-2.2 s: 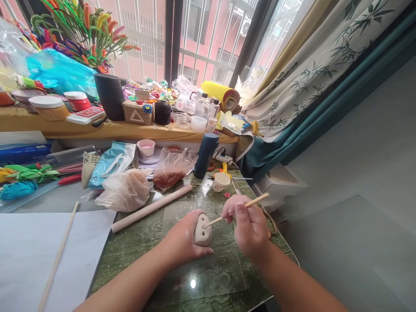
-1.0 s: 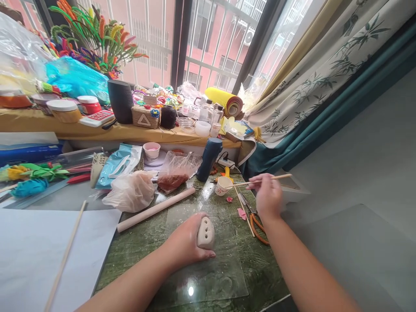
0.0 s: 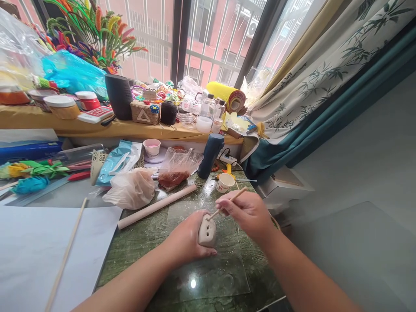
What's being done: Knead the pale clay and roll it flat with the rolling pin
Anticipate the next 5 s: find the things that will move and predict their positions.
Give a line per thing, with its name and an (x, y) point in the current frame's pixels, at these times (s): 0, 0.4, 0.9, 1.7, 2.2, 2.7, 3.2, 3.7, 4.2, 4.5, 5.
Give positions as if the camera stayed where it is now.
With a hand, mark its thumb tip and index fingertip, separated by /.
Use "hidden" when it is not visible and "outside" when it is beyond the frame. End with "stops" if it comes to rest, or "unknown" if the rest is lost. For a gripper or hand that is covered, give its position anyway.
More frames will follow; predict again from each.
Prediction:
thin wooden stick: (228, 204) (260, 169) (252, 172) (255, 231) (242, 234) (237, 220) (247, 170) (274, 185) (243, 208) (223, 217) (262, 171)
right hand: (220, 203)/(215, 210) (264, 161)/(255, 166) (257, 164)/(249, 170) (249, 232)/(234, 236) (236, 235)/(224, 240) (227, 220)/(219, 230) (246, 164)/(240, 173) (281, 176)/(269, 184) (252, 198)/(242, 211) (216, 221)/(212, 231) (266, 163)/(255, 170)

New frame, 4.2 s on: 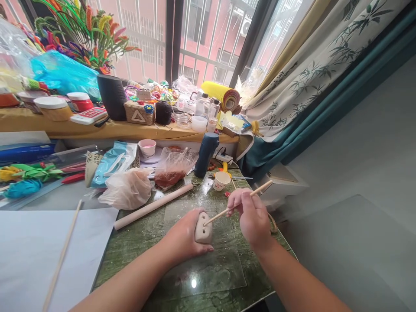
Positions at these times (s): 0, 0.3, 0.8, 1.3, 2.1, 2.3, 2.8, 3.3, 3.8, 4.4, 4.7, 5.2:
thin wooden stick: (238, 204) (218, 213) (256, 168) (245, 169) (234, 198) (220, 201) (235, 192) (242, 171) (247, 203) (216, 218) (240, 213) (223, 210)
right hand: (246, 194)/(237, 207) (211, 217)/(207, 227) (260, 160)/(250, 167) (244, 163)/(239, 170) (231, 193)/(223, 200) (212, 202)/(206, 206) (235, 182)/(226, 189) (235, 167)/(234, 172) (257, 187)/(250, 196) (209, 225)/(202, 237) (234, 212)/(224, 209) (222, 212)/(220, 214)

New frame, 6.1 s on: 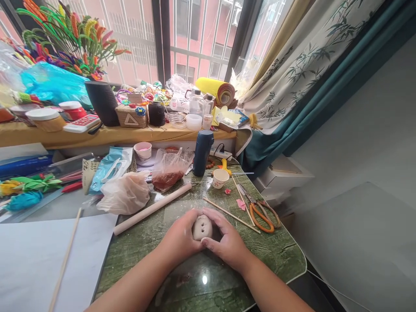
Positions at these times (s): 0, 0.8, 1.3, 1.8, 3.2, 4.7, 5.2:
pale clay lump: (202, 228) (202, 230) (201, 232) (201, 231) (203, 230) (225, 209) (208, 217)
left hand: (205, 244)/(207, 219) (205, 235)/(206, 219) (205, 229)/(204, 225) (202, 228)/(203, 218) (207, 250)/(206, 215) (192, 210)/(196, 211) (193, 212)/(196, 211)
right hand: (202, 243)/(202, 212) (203, 235)/(201, 217) (203, 230)/(202, 221) (206, 227)/(202, 217) (218, 225)/(208, 211) (226, 203)/(225, 193) (203, 222)/(204, 199)

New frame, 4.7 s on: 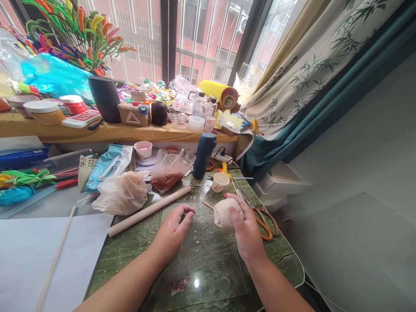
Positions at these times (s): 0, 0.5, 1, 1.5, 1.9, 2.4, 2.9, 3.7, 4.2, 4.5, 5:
pale clay lump: (226, 214) (207, 222) (198, 224) (197, 228) (200, 228) (194, 229) (206, 229) (210, 227) (194, 228) (198, 230) (208, 226)
thin wooden stick: (210, 206) (210, 206) (210, 206) (210, 206) (228, 219) (240, 225) stops
left hand: (192, 214)/(195, 214) (193, 216)/(195, 215) (187, 210)/(191, 210) (200, 227)/(200, 210) (201, 226)/(200, 216) (185, 209)/(192, 203) (194, 216)/(195, 204) (206, 253)/(200, 210) (205, 242)/(200, 211) (206, 246)/(202, 216) (200, 233)/(192, 201)
right hand: (227, 208)/(226, 197) (202, 227)/(204, 203) (194, 234)/(192, 212) (194, 247)/(196, 209) (236, 227)/(226, 218) (188, 240)/(186, 213) (200, 241)/(197, 219) (216, 212)/(201, 217) (202, 225)/(201, 207) (189, 250)/(202, 209) (211, 216)/(211, 206)

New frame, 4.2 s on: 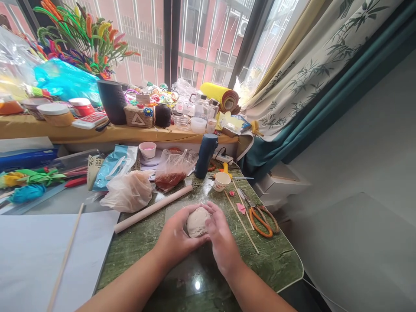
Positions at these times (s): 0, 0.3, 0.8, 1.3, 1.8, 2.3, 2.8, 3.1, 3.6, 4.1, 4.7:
pale clay lump: (198, 223) (202, 226) (211, 221) (196, 223) (201, 236) (212, 214) (199, 227) (209, 205) (203, 223) (205, 230) (205, 212)
left hand: (208, 236)/(204, 207) (210, 240)/(206, 212) (204, 227)/(196, 198) (182, 199)/(186, 201) (180, 198)/(186, 202) (183, 199)/(189, 204) (184, 200)/(189, 204) (184, 200)/(190, 204) (193, 207)/(196, 204) (190, 206)/(194, 206) (190, 205)/(194, 204)
right hand: (206, 220)/(205, 204) (194, 243)/(206, 205) (215, 212)/(214, 203) (190, 234)/(188, 215) (195, 252)/(188, 226) (208, 210)/(209, 202) (193, 239)/(196, 212) (199, 217)/(204, 191) (204, 221)/(202, 200) (199, 243)/(206, 217) (206, 208)/(208, 197)

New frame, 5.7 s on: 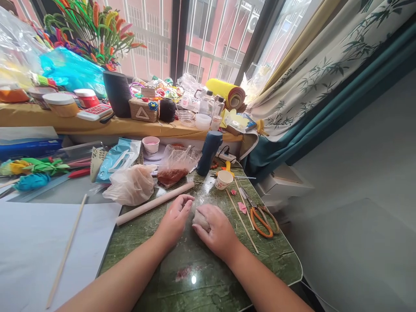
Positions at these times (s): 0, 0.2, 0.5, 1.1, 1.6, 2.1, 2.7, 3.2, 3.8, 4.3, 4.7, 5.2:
pale clay lump: (202, 220) (207, 223) (210, 218) (204, 223) (214, 212) (207, 215) (206, 214) (199, 235) (199, 221) (209, 219) (200, 228) (195, 218)
left hand: (191, 202)/(194, 202) (191, 202)/(194, 202) (191, 202)/(195, 203) (192, 202)/(195, 203) (192, 202)/(195, 204) (192, 203)/(195, 204) (193, 203)/(196, 201) (180, 196)/(187, 197) (181, 195)/(188, 199) (206, 237)/(206, 207) (206, 243)/(209, 214) (196, 223)/(197, 210)
right hand: (195, 229)/(193, 211) (202, 230)/(210, 201) (206, 224)/(214, 205) (201, 228)/(208, 205) (205, 223)/(212, 201) (202, 226)/(211, 200) (205, 200)/(200, 196) (190, 234)/(195, 231) (190, 220)/(197, 227) (221, 207)/(214, 203) (197, 214)/(198, 210) (190, 215)/(203, 220)

